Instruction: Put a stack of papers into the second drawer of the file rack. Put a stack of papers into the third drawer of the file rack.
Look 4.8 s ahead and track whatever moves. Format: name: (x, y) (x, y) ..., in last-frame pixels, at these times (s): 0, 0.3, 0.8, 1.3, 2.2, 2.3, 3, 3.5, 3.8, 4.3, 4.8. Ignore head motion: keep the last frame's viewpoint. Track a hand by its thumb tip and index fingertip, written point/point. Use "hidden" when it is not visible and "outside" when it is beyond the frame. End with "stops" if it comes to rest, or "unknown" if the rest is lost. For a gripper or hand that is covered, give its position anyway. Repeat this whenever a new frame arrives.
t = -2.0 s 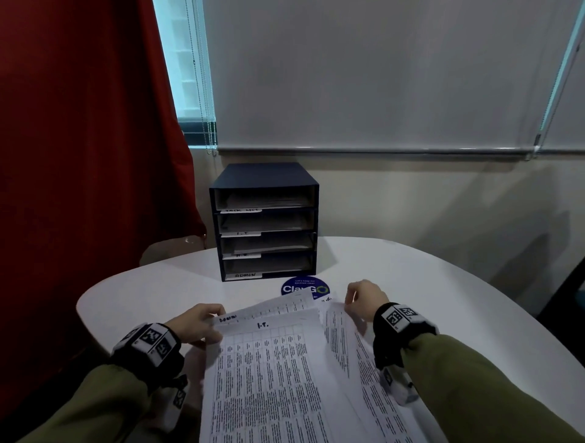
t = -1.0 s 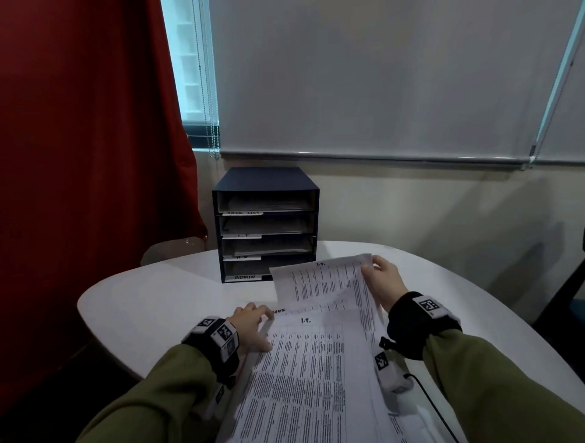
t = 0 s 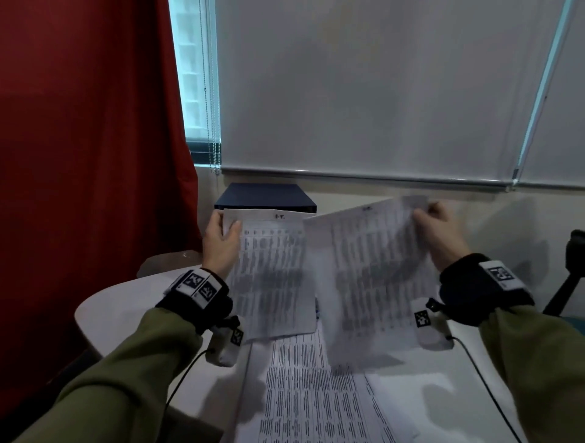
printed papers marked I.T.: (279, 277) (313, 301) (307, 282) (288, 291) (269, 242) (271, 240) (270, 239) hidden hidden hidden hidden
printed papers marked Admin: (306, 393) (306, 393) (306, 393) (306, 393) (306, 393) (306, 393) (306, 393) (313, 344) (324, 379) (331, 406) (330, 402)
left hand: (239, 219)/(240, 218) (253, 215)/(261, 222) (269, 275)/(257, 262) (246, 303)/(249, 294) (240, 246)/(243, 244) (239, 240)/(236, 241) (237, 244)/(235, 240) (271, 321)/(276, 316) (265, 328)/(272, 326) (276, 328)/(281, 324) (267, 338)/(266, 340)
right hand: (412, 212)/(414, 210) (363, 232)/(366, 235) (338, 277)/(346, 270) (331, 317)/(321, 306) (304, 253)/(302, 252) (300, 249)/(302, 246) (304, 246)/(304, 240) (357, 335)/(358, 338) (352, 348)/(351, 341) (360, 367)/(360, 357) (358, 361)/(367, 355)

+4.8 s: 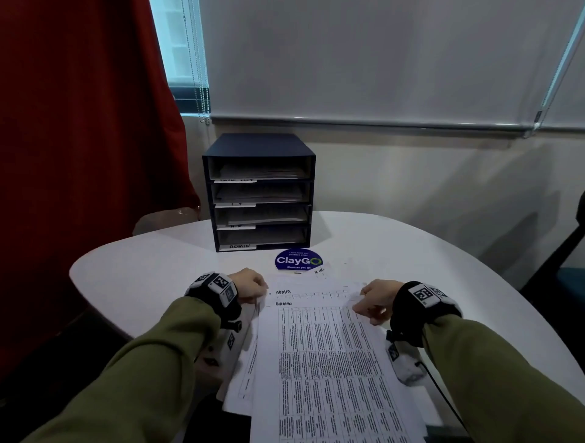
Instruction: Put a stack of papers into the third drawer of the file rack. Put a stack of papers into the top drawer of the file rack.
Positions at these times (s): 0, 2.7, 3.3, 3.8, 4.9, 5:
printed papers marked Admin: (327, 365) (271, 248) hidden hidden hidden hidden
printed papers marked Task List: hidden (308, 345) (308, 345) (311, 347) (299, 242) (299, 241)
left hand: (265, 293)/(264, 294) (240, 239)/(242, 235) (271, 282)/(265, 277) (276, 290)/(270, 290) (250, 220)/(245, 208) (255, 238)/(249, 226)
right hand: (358, 313)/(367, 307) (299, 238)/(295, 235) (361, 293)/(362, 296) (381, 307)/(375, 303) (337, 243)/(334, 237) (332, 264)/(333, 254)

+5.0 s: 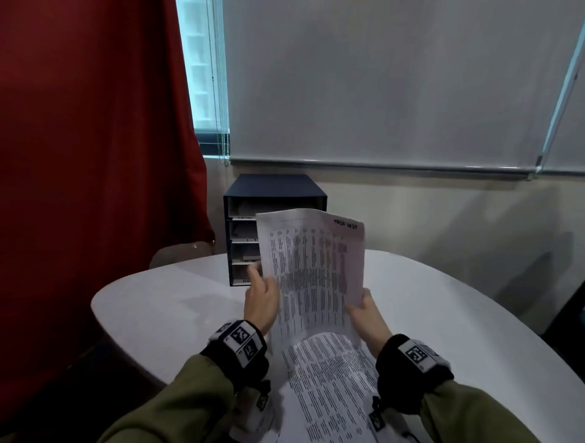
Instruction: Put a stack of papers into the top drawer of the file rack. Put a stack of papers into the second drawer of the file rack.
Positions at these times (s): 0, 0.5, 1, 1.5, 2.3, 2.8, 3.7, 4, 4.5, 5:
printed papers marked Task List: (311, 277) (284, 258) (280, 220) (277, 207) hidden hidden hidden hidden hidden hidden
printed papers marked H.R.: (331, 388) (331, 388) (331, 388) (331, 388) (346, 388) (364, 408) (335, 356) (290, 321) (282, 302) (284, 289)
left hand: (270, 274)/(265, 263) (248, 268)/(249, 259) (247, 237)/(250, 235) (260, 229)/(265, 227) (289, 332)/(285, 332) (290, 345)/(282, 334) (269, 292)/(265, 316) (259, 310)/(262, 311) (252, 277)/(252, 282) (252, 261)/(239, 267)
right hand: (344, 301)/(344, 292) (333, 281)/(326, 274) (313, 229)/(316, 231) (316, 232)/(312, 231) (367, 349)/(373, 342) (400, 380)/(408, 377) (373, 317)/(371, 310) (328, 286)/(329, 281) (324, 289)/(316, 284) (314, 283)/(318, 286)

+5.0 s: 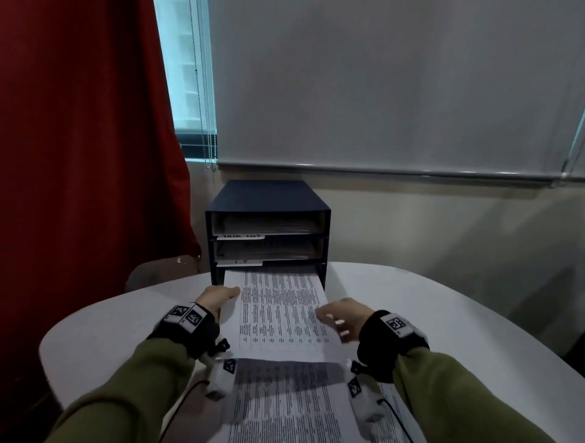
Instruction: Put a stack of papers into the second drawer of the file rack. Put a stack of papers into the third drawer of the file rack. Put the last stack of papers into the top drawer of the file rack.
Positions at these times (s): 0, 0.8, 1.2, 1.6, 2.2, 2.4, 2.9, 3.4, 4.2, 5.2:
printed papers marked H.R.: (279, 312) (271, 275) hidden hidden hidden hidden hidden hidden hidden hidden
printed papers marked I.T.: (283, 405) (283, 405) (283, 405) (294, 395) (275, 300) (279, 277) (274, 248) hidden hidden hidden
printed papers marked Admin: hidden hidden hidden hidden (347, 418) (347, 418) (347, 418) (347, 418) outside (291, 401)
left hand: (241, 288)/(226, 293) (236, 279)/(233, 275) (251, 371)/(251, 339) (254, 326)/(249, 318) (233, 286)/(237, 292) (248, 292)/(253, 299) (241, 250)/(240, 253) (285, 360)/(283, 344) (276, 332)/(278, 329) (238, 315)/(225, 315)
right hand: (317, 317)/(321, 321) (310, 286)/(305, 281) (359, 356)/(360, 364) (355, 390)/(363, 383) (329, 302)/(326, 308) (328, 276)/(327, 281) (311, 261)/(306, 260) (365, 352)/(363, 356) (398, 400)/(399, 389) (341, 367)/(348, 371)

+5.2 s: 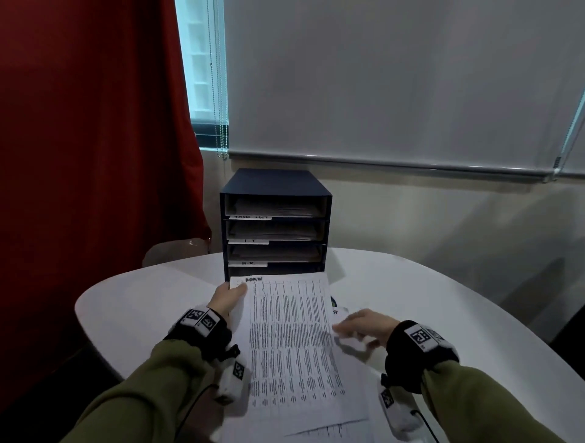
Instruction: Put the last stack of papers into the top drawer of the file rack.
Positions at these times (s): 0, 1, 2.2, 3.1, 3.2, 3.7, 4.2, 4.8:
printed papers marked Admin: (291, 345) (276, 288) hidden hidden hidden hidden hidden hidden
printed papers marked Task List: (343, 433) (343, 433) (305, 370) (278, 270) (276, 264) (278, 221) (277, 204) (278, 204)
left hand: (247, 284)/(235, 286) (246, 306)/(247, 307) (267, 343)/(257, 335) (246, 232)/(248, 225) (245, 236)/(248, 230) (241, 233)/(244, 236) (247, 215)/(248, 211) (245, 212)/(249, 207)
right hand: (335, 330)/(341, 334) (310, 292)/(313, 297) (350, 344)/(354, 340) (324, 272)/(318, 272) (325, 260)/(319, 263) (321, 219)/(319, 228) (314, 214)/(306, 213) (306, 212)/(307, 208)

